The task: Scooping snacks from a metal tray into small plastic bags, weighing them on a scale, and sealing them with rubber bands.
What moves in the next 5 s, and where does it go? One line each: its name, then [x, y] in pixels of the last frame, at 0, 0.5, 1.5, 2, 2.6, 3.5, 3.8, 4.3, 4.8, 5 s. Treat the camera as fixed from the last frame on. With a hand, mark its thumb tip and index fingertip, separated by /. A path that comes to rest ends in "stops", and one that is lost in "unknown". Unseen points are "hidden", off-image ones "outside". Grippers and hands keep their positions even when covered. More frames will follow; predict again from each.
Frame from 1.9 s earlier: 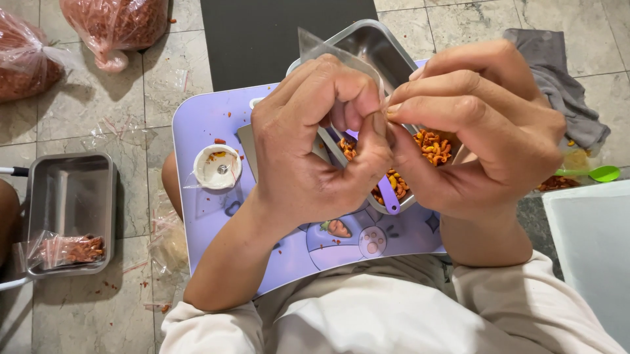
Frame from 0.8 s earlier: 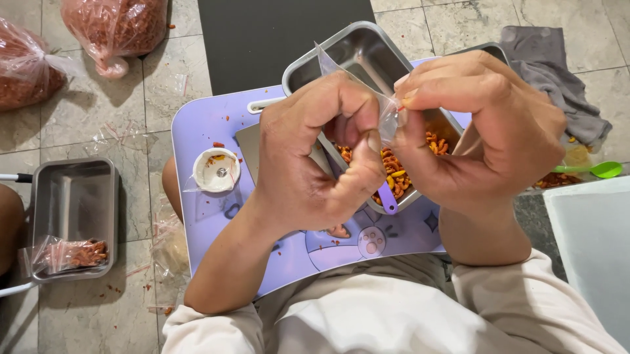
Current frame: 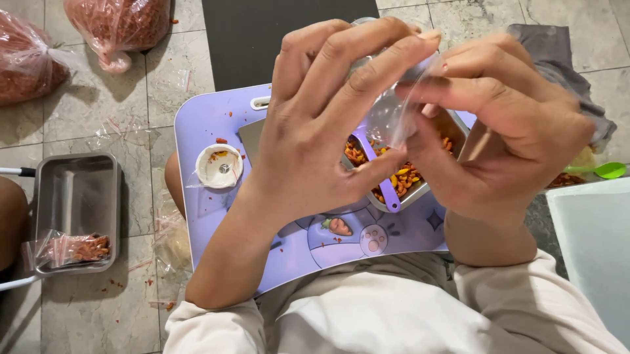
small clear plastic bag: [392, 108] [396, 124] [320, 110] [287, 142] [291, 151] [297, 149] [312, 168] [317, 185] [328, 189] [329, 187]
purple plastic spoon: [372, 159] [372, 159] [372, 159] [362, 154] [358, 141] [320, 151] [330, 133] [328, 151] [331, 156] [338, 154]
left hand: [411, 134]/[425, 49] [430, 153]/[435, 71] [371, 145]/[342, 60] [315, 156]/[282, 112] [321, 165]/[291, 119] [319, 167]/[301, 126] [338, 191]/[318, 138] [344, 202]/[330, 161] [347, 207]/[335, 165] [347, 206]/[336, 163]
right hand: [407, 116]/[413, 99] [402, 141]/[414, 123] [443, 106]/[457, 97] [380, 172]/[386, 174] [394, 164]/[393, 169] [364, 176]/[366, 178] [343, 172]/[348, 177] [338, 180]/[342, 188] [345, 186]/[347, 192] [349, 183]/[352, 192]

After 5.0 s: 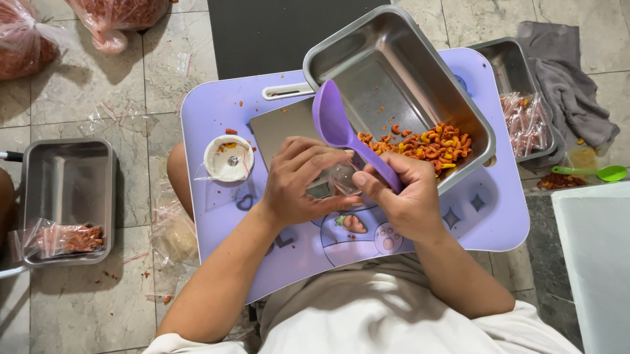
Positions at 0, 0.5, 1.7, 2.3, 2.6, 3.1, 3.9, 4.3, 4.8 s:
small clear plastic bag: [342, 178] [312, 150] [316, 148] [314, 146] [315, 145] [319, 146] [313, 143] [310, 143] [305, 138]
purple plastic spoon: [356, 144] [440, 135] [403, 145] [373, 155] [367, 156] [370, 155] [369, 106] [392, 130] [358, 150]
left hand: [361, 199]/[351, 153] [342, 166]/[317, 123] [340, 161]/[317, 118] [336, 159]/[312, 119] [335, 159]/[315, 122] [337, 160]/[321, 129] [333, 160]/[317, 118] [335, 156]/[313, 114] [329, 153]/[308, 116]
right hand: [361, 175]/[365, 184] [459, 155]/[466, 152] [430, 154]/[436, 153] [398, 173]/[410, 167] [389, 177]/[392, 170] [398, 177]/[404, 168] [387, 118]/[389, 108] [428, 139]/[429, 132] [400, 168]/[405, 162]

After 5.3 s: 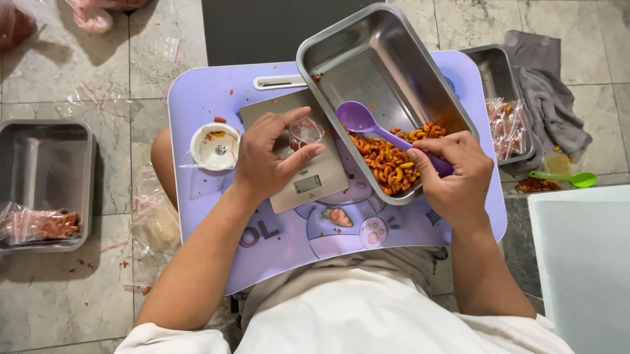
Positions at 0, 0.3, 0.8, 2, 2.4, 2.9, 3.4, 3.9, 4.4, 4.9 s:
small clear plastic bag: [303, 135] [303, 131] [309, 137] [310, 141] [309, 142] [309, 141] [310, 146] [316, 146] [315, 144] [313, 139]
purple plastic spoon: [390, 138] [413, 139] [406, 135] [426, 133] [417, 135] [418, 134] [403, 138] [418, 133] [389, 163] [396, 143]
left hand: [321, 147]/[307, 107] [321, 148]/[307, 109] [327, 152]/[312, 110] [337, 159]/[322, 107] [337, 159]/[319, 106] [334, 161]/[317, 109] [337, 161]/[318, 110] [339, 162]/[326, 114] [336, 162]/[318, 113] [334, 160]/[315, 113]
right hand: [413, 146]/[417, 142] [441, 154]/[446, 154] [425, 158]/[440, 152] [449, 148]/[450, 133] [457, 149]/[453, 136] [463, 148]/[460, 135] [437, 154]/[437, 138] [458, 150]/[458, 133] [432, 197]/[436, 180] [421, 162]/[423, 148]

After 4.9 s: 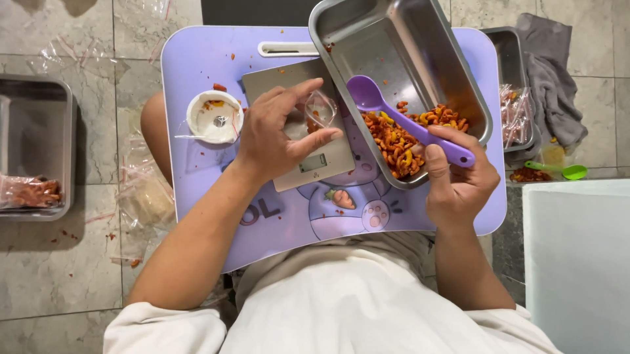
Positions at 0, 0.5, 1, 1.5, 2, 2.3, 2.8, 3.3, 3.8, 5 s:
purple plastic spoon: [406, 122] [425, 130] [412, 128] [441, 123] [412, 128] [419, 119] [427, 129] [447, 124] [433, 112] [405, 129]
right hand: [431, 144]/[434, 129] [467, 171]/[475, 149] [440, 149]/[440, 135] [486, 145]/[484, 133] [439, 170]/[444, 154] [433, 143]/[436, 130] [463, 145]/[462, 132] [493, 157]/[496, 138] [457, 148]/[461, 129] [447, 170]/[454, 149]

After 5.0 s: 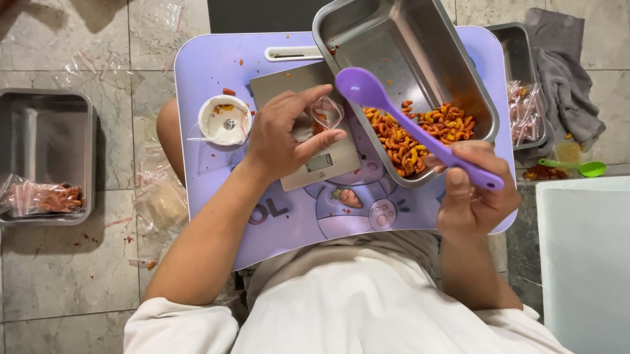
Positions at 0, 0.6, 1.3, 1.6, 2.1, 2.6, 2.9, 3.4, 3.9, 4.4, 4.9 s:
purple plastic spoon: [413, 129] [433, 118] [431, 119] [417, 140] [434, 130] [428, 130] [423, 133] [439, 126] [433, 120] [391, 155] [438, 120]
left hand: [342, 134]/[329, 88] [341, 130]/[332, 84] [334, 127]/[315, 78] [334, 127]/[314, 76] [343, 131]/[325, 76] [341, 140]/[329, 84] [340, 141]/[327, 87] [344, 140]/[335, 91] [346, 141]/[335, 96] [340, 139]/[327, 93] [342, 144]/[333, 93]
right hand: [455, 170]/[463, 148] [474, 135]/[470, 124] [453, 151]/[457, 136] [446, 162]/[446, 149] [456, 152]/[456, 141] [449, 150]/[450, 138] [464, 151]/[461, 138] [470, 141]/[467, 131] [477, 145]/[480, 129] [422, 197]/[424, 177] [449, 147]/[451, 135]

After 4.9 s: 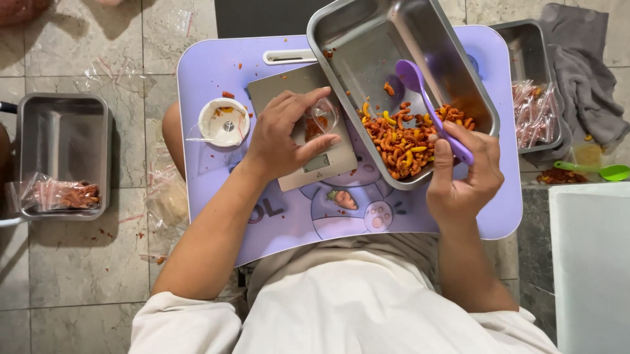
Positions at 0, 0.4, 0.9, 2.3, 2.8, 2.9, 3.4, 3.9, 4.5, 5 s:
purple plastic spoon: [432, 111] [414, 133] [421, 118] [419, 123] [437, 124] [429, 130] [441, 123] [465, 111] [422, 120] [420, 127]
left hand: [338, 139]/[328, 89] [338, 138]/[327, 85] [339, 137]/[327, 90] [339, 137]/[325, 89] [336, 134]/[321, 83] [335, 134]/[321, 85] [336, 134]/[321, 85] [336, 135]/[321, 87] [337, 136]/[323, 83] [331, 133]/[318, 80]
right hand: [444, 138]/[446, 126] [444, 152]/[444, 140] [467, 145]/[469, 128] [467, 158]/[472, 138] [458, 143]/[459, 133] [454, 146]/[454, 138] [490, 144]/[489, 131] [513, 151]/[518, 134] [451, 156]/[455, 140] [461, 139]/[456, 130]

